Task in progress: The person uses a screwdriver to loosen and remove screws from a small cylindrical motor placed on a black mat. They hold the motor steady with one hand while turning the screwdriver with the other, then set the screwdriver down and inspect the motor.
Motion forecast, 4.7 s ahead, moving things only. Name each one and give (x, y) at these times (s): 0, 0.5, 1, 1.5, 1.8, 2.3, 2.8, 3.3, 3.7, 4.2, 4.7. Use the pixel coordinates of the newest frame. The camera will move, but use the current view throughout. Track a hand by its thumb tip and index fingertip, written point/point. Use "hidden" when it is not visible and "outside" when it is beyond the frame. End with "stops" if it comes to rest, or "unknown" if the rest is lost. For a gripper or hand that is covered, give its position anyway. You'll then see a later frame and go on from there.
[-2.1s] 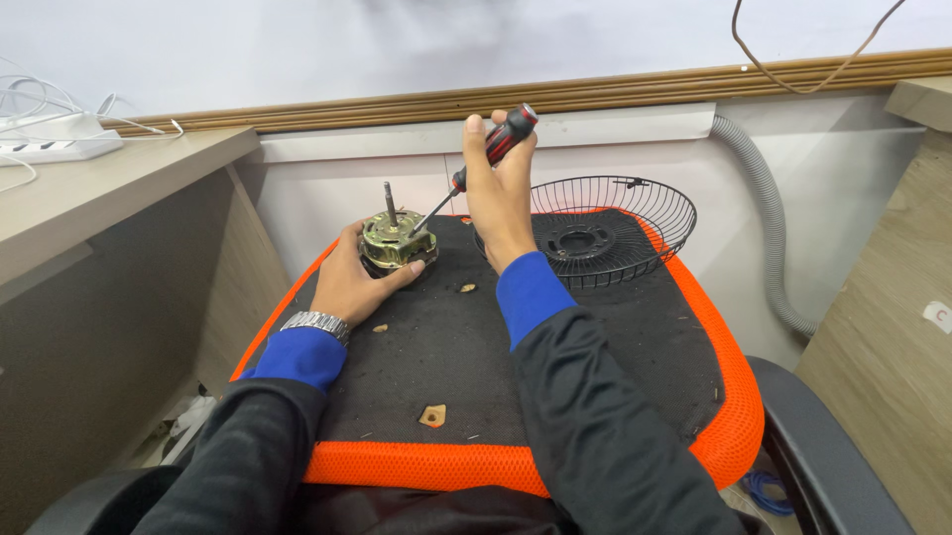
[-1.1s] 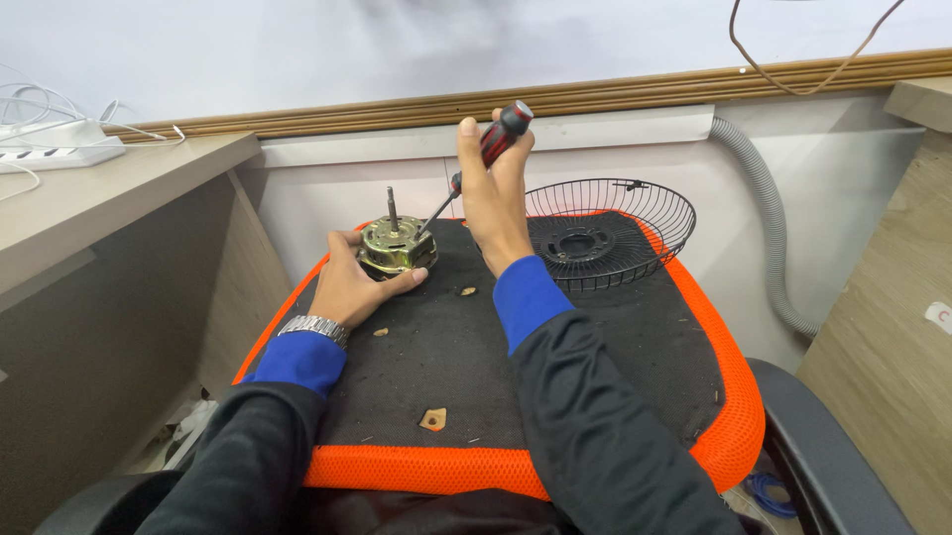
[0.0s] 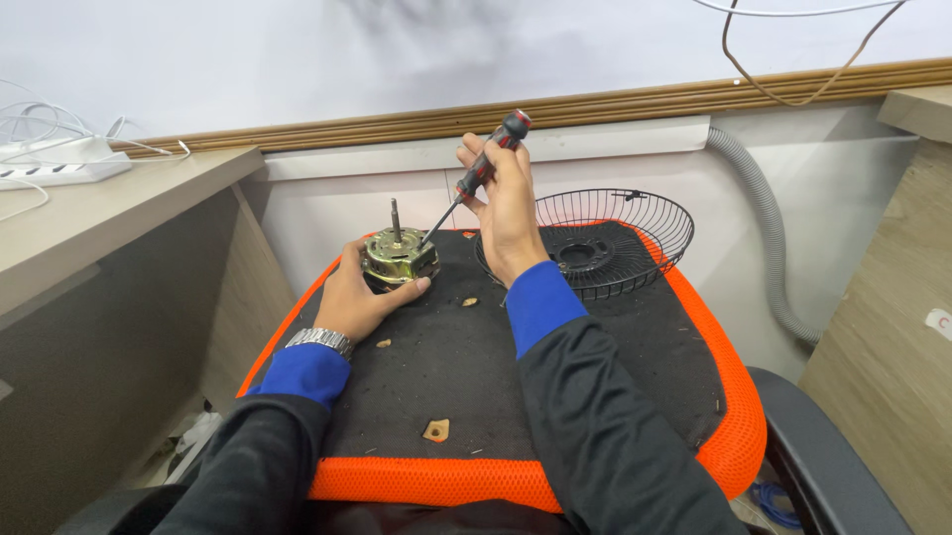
right hand: (491, 140)/(488, 131) (511, 136)/(503, 130) (500, 135)/(487, 124) (509, 136)/(497, 127) (475, 144)/(501, 135) (483, 141)/(509, 143) (482, 138)/(502, 131) (491, 142)/(510, 151) (473, 136)/(492, 131) (469, 138)/(491, 137) (501, 142)/(500, 136)

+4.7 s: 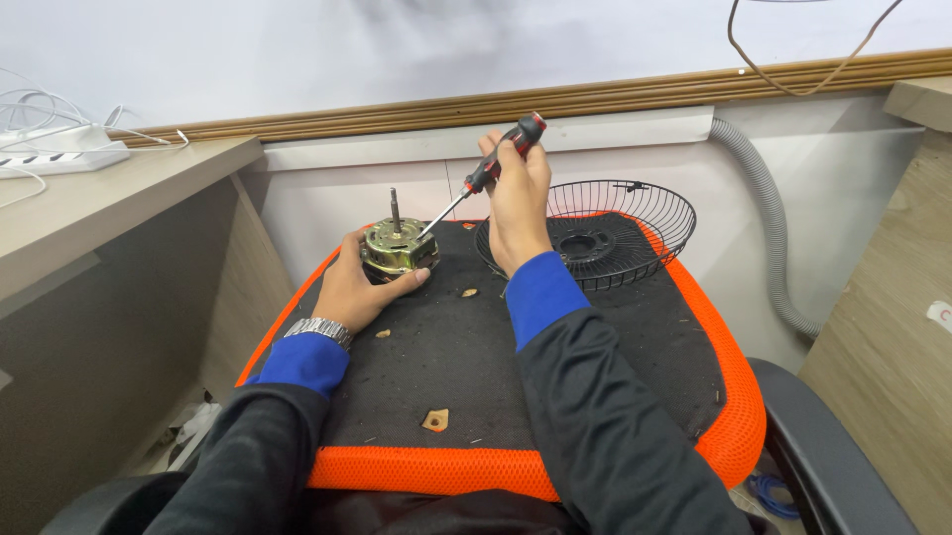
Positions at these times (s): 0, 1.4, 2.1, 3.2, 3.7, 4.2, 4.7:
right hand: (503, 132)/(502, 127) (516, 121)/(524, 131) (494, 128)/(496, 121) (478, 128)/(508, 123) (514, 130)/(510, 123) (499, 121)/(498, 114) (489, 132)/(493, 114)

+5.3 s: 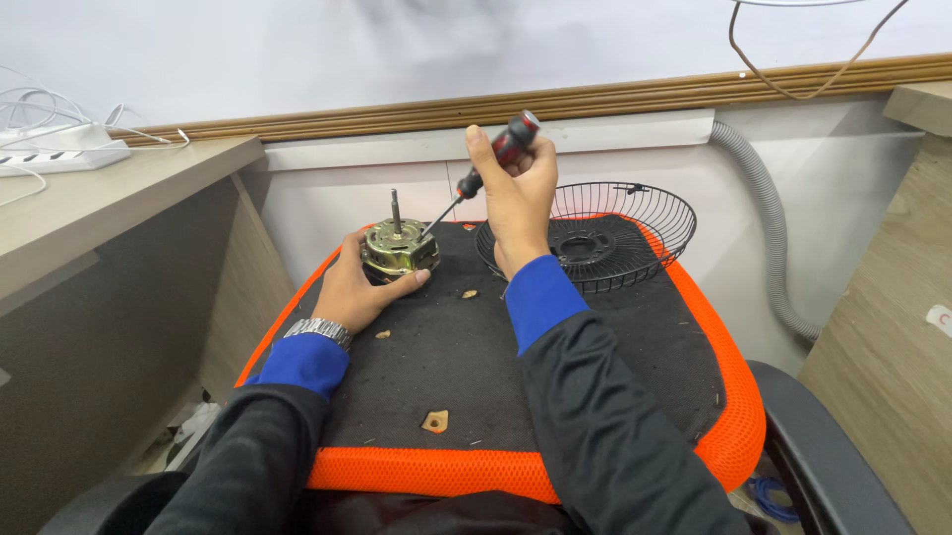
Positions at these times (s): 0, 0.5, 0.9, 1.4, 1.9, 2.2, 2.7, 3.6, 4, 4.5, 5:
red and black screwdriver: (476, 177) (476, 177) (483, 180) (483, 179) (483, 181) (483, 185) (473, 173) (487, 180) (474, 152) (429, 177) (431, 177)
left hand: (423, 278)/(373, 230) (423, 278)/(371, 230) (423, 278)/(373, 230) (423, 278)/(374, 230) (423, 278)/(371, 231) (423, 277)/(371, 230) (422, 278)/(372, 231) (425, 284)/(372, 231) (426, 283)/(364, 238) (425, 286)/(353, 218) (428, 287)/(367, 229)
right hand: (474, 133)/(503, 136) (483, 132)/(506, 132) (510, 139)/(511, 132) (504, 133)/(514, 131) (511, 130)/(514, 131) (480, 132)/(497, 138) (487, 135)/(502, 126) (507, 142)/(514, 136) (499, 126)/(516, 110) (420, 153)/(443, 122) (424, 151)/(449, 124)

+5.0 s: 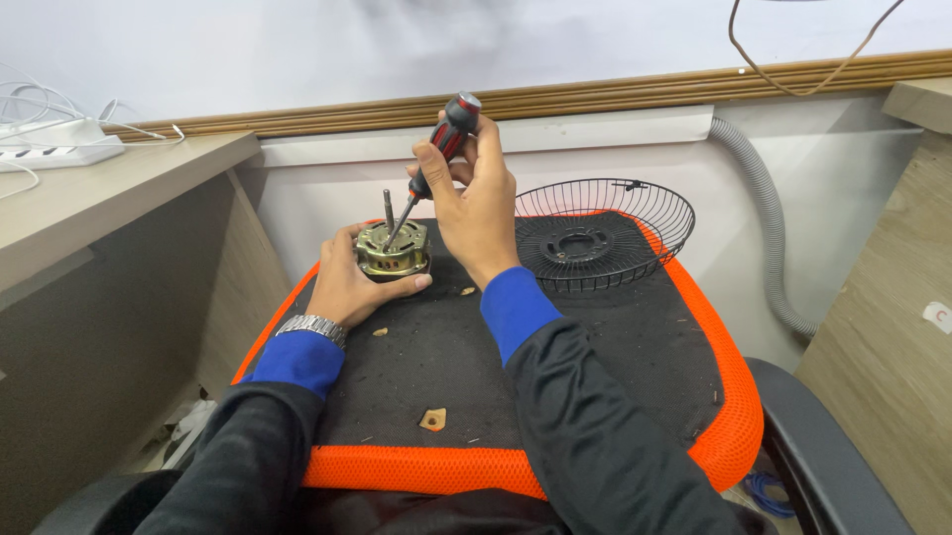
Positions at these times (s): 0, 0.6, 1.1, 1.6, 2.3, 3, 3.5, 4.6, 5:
red and black screwdriver: (427, 174) (431, 174) (441, 175) (460, 183) (451, 178) (436, 172) (436, 172) (436, 174) (456, 177)
left hand: (424, 285)/(363, 227) (424, 291)/(386, 237) (427, 287)/(385, 238) (419, 295)/(374, 237) stops
right hand: (420, 148)/(445, 120) (434, 146)/(443, 117) (446, 137)/(456, 99) (457, 142)/(486, 141) (461, 134)/(466, 121) (433, 139)/(447, 133) (444, 137)/(445, 126) (440, 130)/(443, 131) (502, 121)/(474, 121)

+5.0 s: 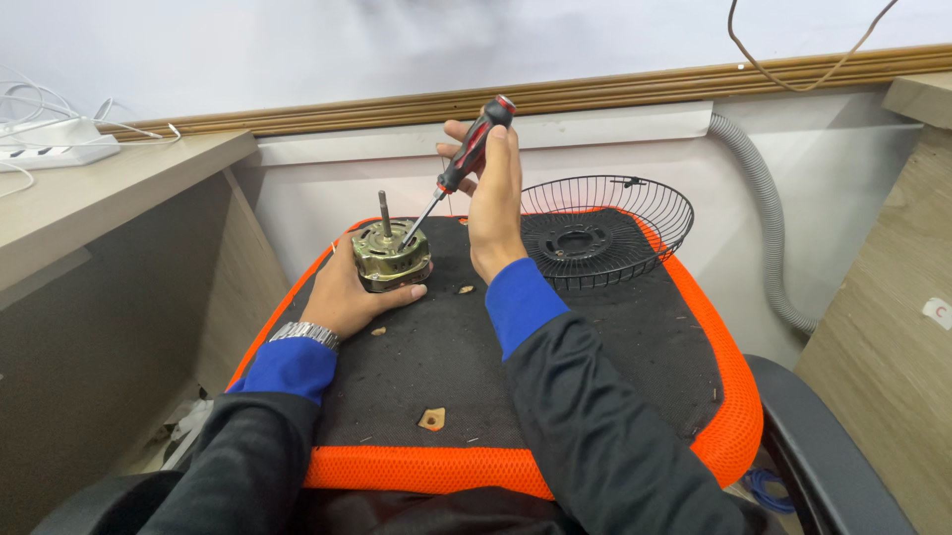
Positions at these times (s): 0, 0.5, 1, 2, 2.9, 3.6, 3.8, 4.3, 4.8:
red and black screwdriver: (452, 175) (453, 176) (456, 177) (460, 182) (455, 176) (425, 161) (436, 164) (447, 170) (456, 178)
right hand: (498, 118)/(470, 118) (502, 129)/(479, 123) (499, 128)/(481, 127) (470, 142)/(492, 131) (487, 134)/(472, 128) (397, 106)/(424, 101) (437, 96)/(440, 113) (469, 106)/(462, 121) (495, 120)/(477, 127)

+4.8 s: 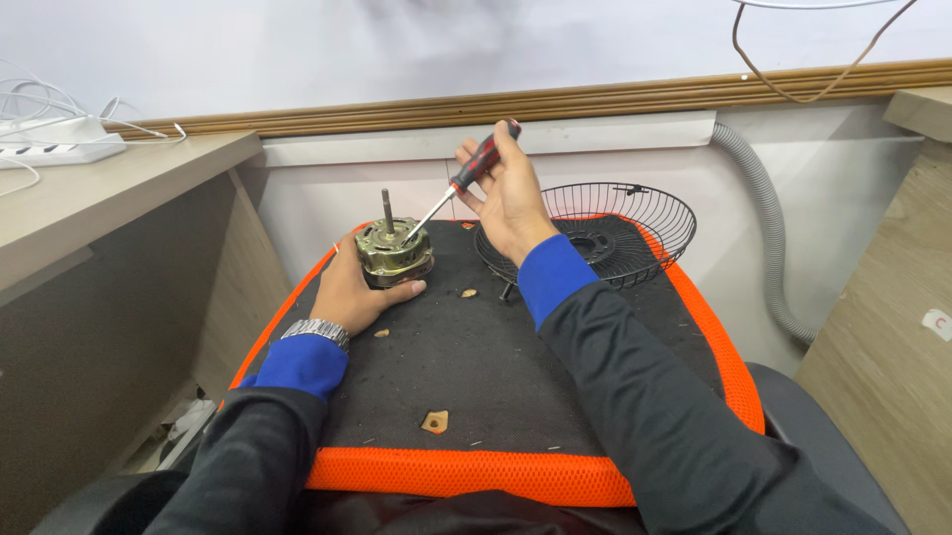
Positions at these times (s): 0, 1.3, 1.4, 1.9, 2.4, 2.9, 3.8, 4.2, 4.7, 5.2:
red and black screwdriver: (463, 180) (448, 174) (458, 179) (450, 174) (445, 171) (453, 176) (458, 173) stops
right hand: (502, 123)/(484, 130) (444, 134)/(464, 119) (446, 133)/(469, 119) (451, 123)/(470, 125) (451, 125)/(466, 120) (462, 121)/(473, 128) (476, 111)/(474, 117) (465, 120)/(479, 125) stops

